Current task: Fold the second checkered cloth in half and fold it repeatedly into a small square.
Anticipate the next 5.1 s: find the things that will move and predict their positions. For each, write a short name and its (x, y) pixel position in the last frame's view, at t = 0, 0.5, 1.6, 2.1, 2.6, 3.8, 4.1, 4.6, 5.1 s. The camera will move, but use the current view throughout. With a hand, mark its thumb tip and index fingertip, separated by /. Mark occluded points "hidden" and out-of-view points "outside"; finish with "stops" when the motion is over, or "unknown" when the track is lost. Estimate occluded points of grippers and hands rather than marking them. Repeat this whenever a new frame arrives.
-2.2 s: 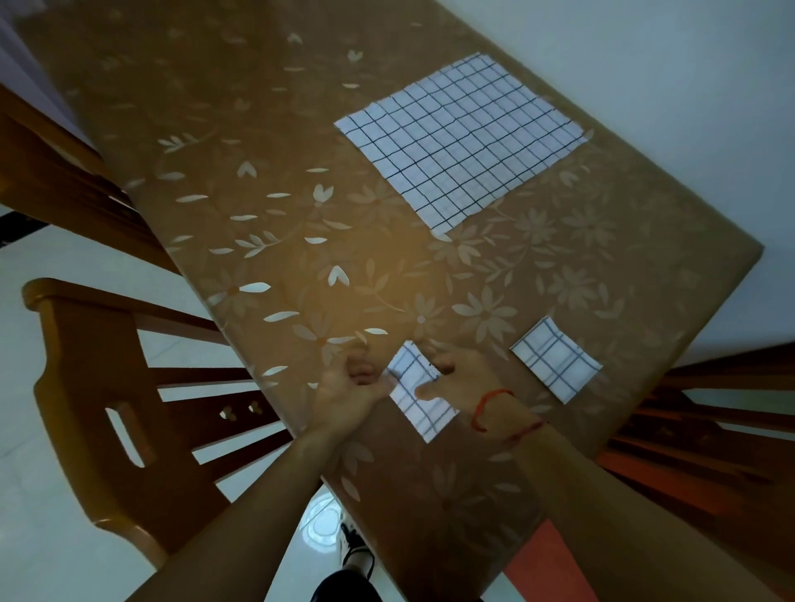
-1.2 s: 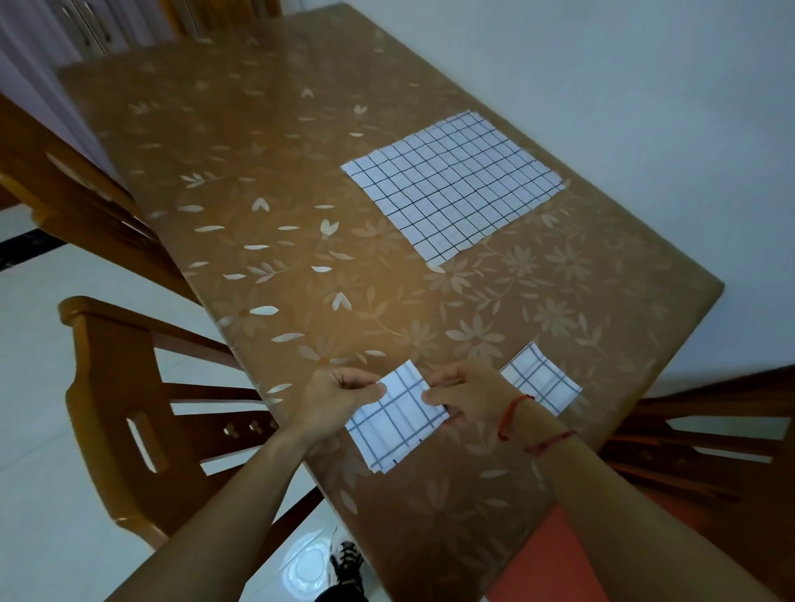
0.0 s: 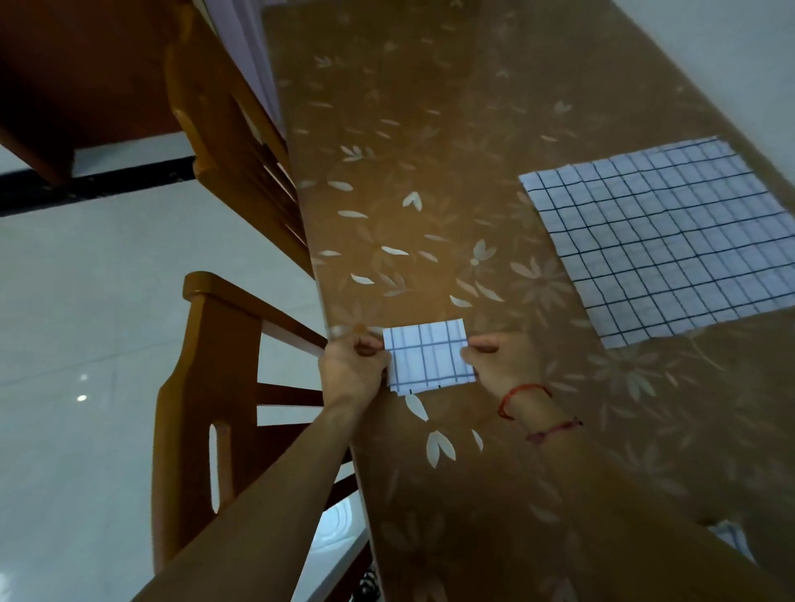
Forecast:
white checkered cloth: (429, 356) (433, 338) (442, 334) (427, 344) stops
left hand: (385, 351)/(384, 347) (393, 329)/(394, 327) (412, 364)/(407, 324) (412, 360)/(407, 325) (401, 364)/(397, 328) (376, 335)/(392, 321) (381, 334)/(398, 323) (404, 338)/(400, 311) (386, 470)/(358, 375)
right hand: (464, 350)/(461, 340) (476, 330)/(461, 328) (418, 346)/(411, 313) (441, 348)/(451, 306) (448, 377)/(467, 337) (472, 305)/(453, 323) (469, 307)/(453, 325) (481, 331)/(482, 313) (534, 472)/(554, 384)

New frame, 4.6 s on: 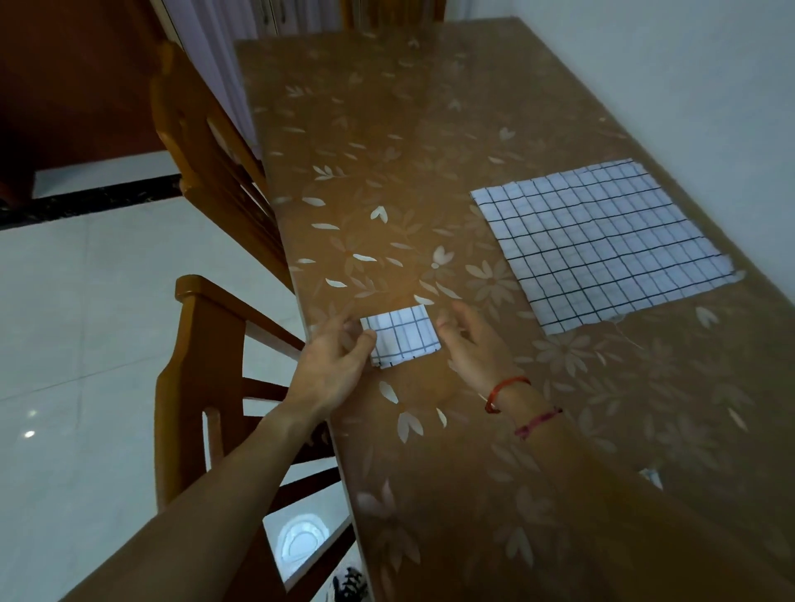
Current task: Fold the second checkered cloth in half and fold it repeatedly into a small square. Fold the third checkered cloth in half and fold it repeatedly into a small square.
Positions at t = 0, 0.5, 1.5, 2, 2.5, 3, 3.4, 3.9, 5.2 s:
left hand: (374, 323)/(369, 302) (359, 408)/(336, 341) outside outside outside outside outside/(343, 2) (387, 92)/(421, 82) (476, 203)/(493, 196)
right hand: (437, 315)/(439, 303) (470, 401)/(485, 340) outside outside (15, 27)/outside outside (343, 51)/(410, 55) (374, 243)/(410, 247) (496, 251)/(537, 262)

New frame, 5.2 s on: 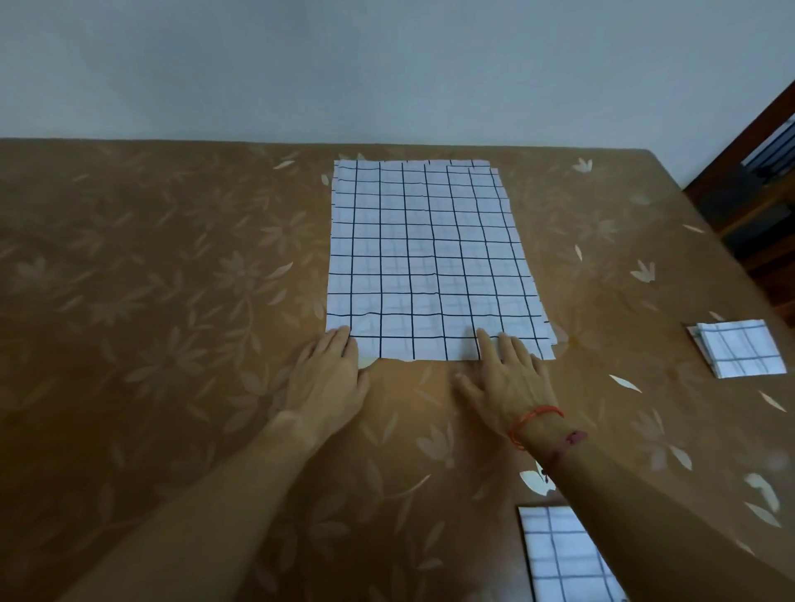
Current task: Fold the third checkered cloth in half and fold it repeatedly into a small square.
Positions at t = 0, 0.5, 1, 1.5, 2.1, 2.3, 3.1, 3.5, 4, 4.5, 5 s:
white checkered cloth: (429, 254) (374, 284) (289, 349) (232, 490) (250, 490) (258, 478) (234, 475) (240, 474) (242, 472) (241, 474) (231, 481)
left hand: (367, 362)/(355, 331) (254, 384)/(263, 355) (104, 490)/(115, 464) outside (9, 523)/(13, 519) (42, 475)/(44, 478) outside/(145, 574) outside/(179, 596) outside outside outside
right hand: (458, 368)/(481, 325) (456, 399)/(460, 363) (438, 435)/(434, 425) (382, 553)/(425, 555) (342, 437)/(345, 404) (346, 416)/(359, 379) (289, 487)/(312, 431) outside/(236, 593) outside outside/(291, 590) outside/(369, 559)

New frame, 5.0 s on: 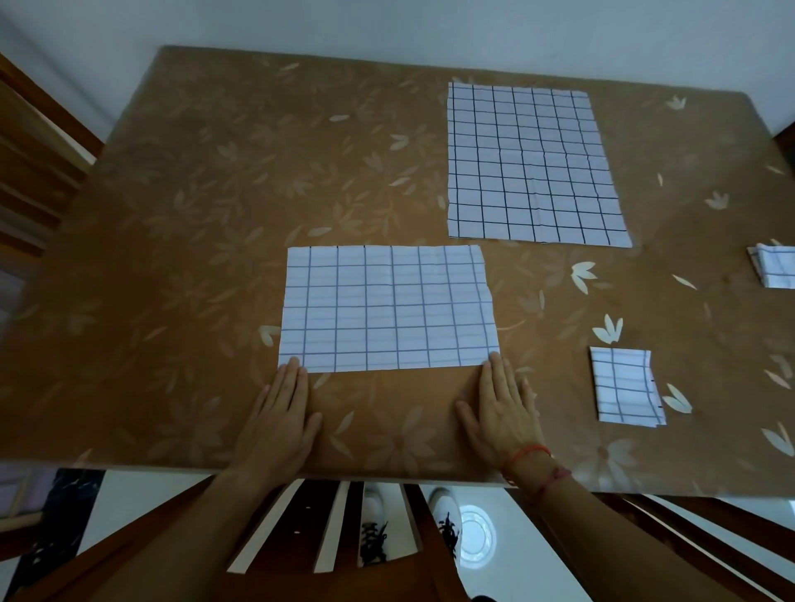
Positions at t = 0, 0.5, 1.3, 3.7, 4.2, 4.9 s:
white checkered cloth: (388, 307) (389, 306) (389, 306) (401, 326) (399, 315) (398, 309)
left hand: (318, 409)/(300, 363) (334, 381)/(323, 354) (395, 342)/(391, 311) (335, 368)/(338, 376) (337, 352)/(326, 334) (339, 352)/(334, 322)
right hand: (463, 397)/(488, 356) (469, 368)/(484, 340) (466, 271)/(478, 291) (490, 410)/(514, 399) (450, 320)/(463, 308) (453, 304)/(464, 295)

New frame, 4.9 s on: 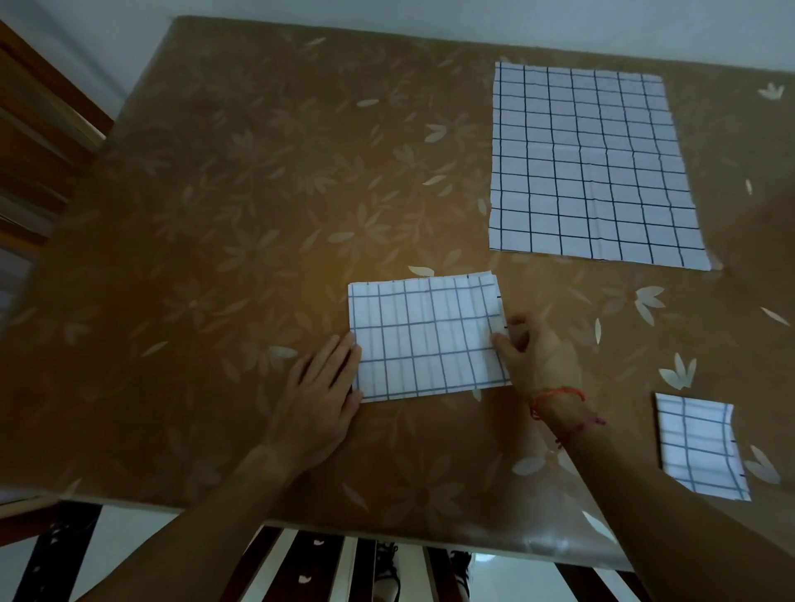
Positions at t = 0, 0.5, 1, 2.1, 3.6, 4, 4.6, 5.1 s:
white checkered cloth: (427, 336) (429, 334) (430, 337) (426, 337) (439, 367) (444, 369) stops
left hand: (358, 385)/(353, 347) (358, 386)/(352, 349) (356, 386)/(353, 346) (361, 385)/(354, 348) (402, 431)/(408, 394) unknown
right hand: (493, 333)/(506, 322) (357, 440)/(375, 405) (409, 450)/(431, 395) (480, 325)/(491, 325) (479, 461)/(490, 439) unknown

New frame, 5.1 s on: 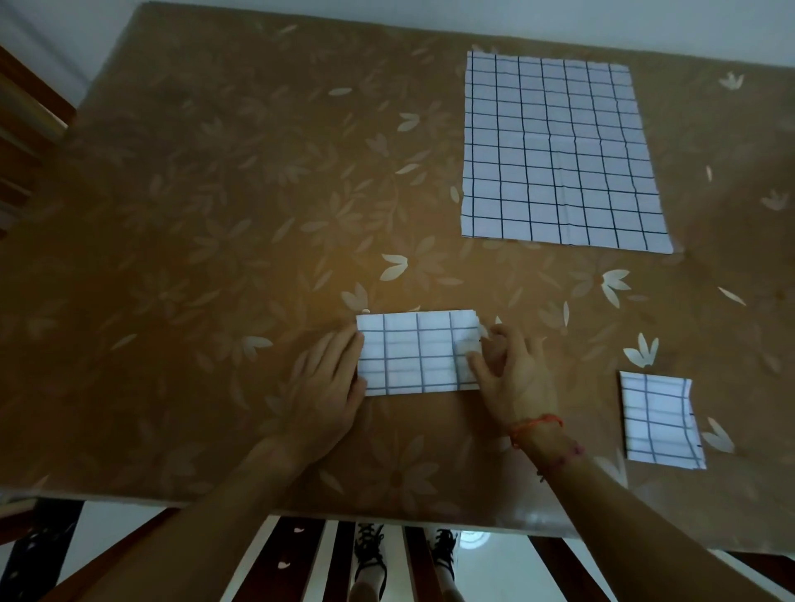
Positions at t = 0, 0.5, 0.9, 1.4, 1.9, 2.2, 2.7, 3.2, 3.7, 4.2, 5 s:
white checkered cloth: (419, 353) (421, 350) (421, 350) (420, 352) (433, 347) (413, 352) (417, 352) (420, 352) (425, 344) (432, 380) (436, 366)
left hand: (360, 374)/(355, 336) (361, 372)/(358, 333) (363, 373)/(358, 330) (366, 372)/(359, 330) (363, 367)/(361, 331) (363, 373)/(357, 331) (365, 371)/(357, 331) (365, 373)/(358, 332) (371, 370)/(372, 330) (402, 424)/(402, 393) (397, 380)/(395, 372)
right hand: (470, 353)/(491, 330) (358, 436)/(373, 382) (361, 437)/(386, 384) (446, 433)/(478, 393) (367, 364)/(374, 322) (419, 362)/(437, 318) (450, 361)/(456, 308) (456, 342)/(469, 321) (461, 334)/(467, 334) (457, 415)/(460, 405) (465, 397)/(470, 373)

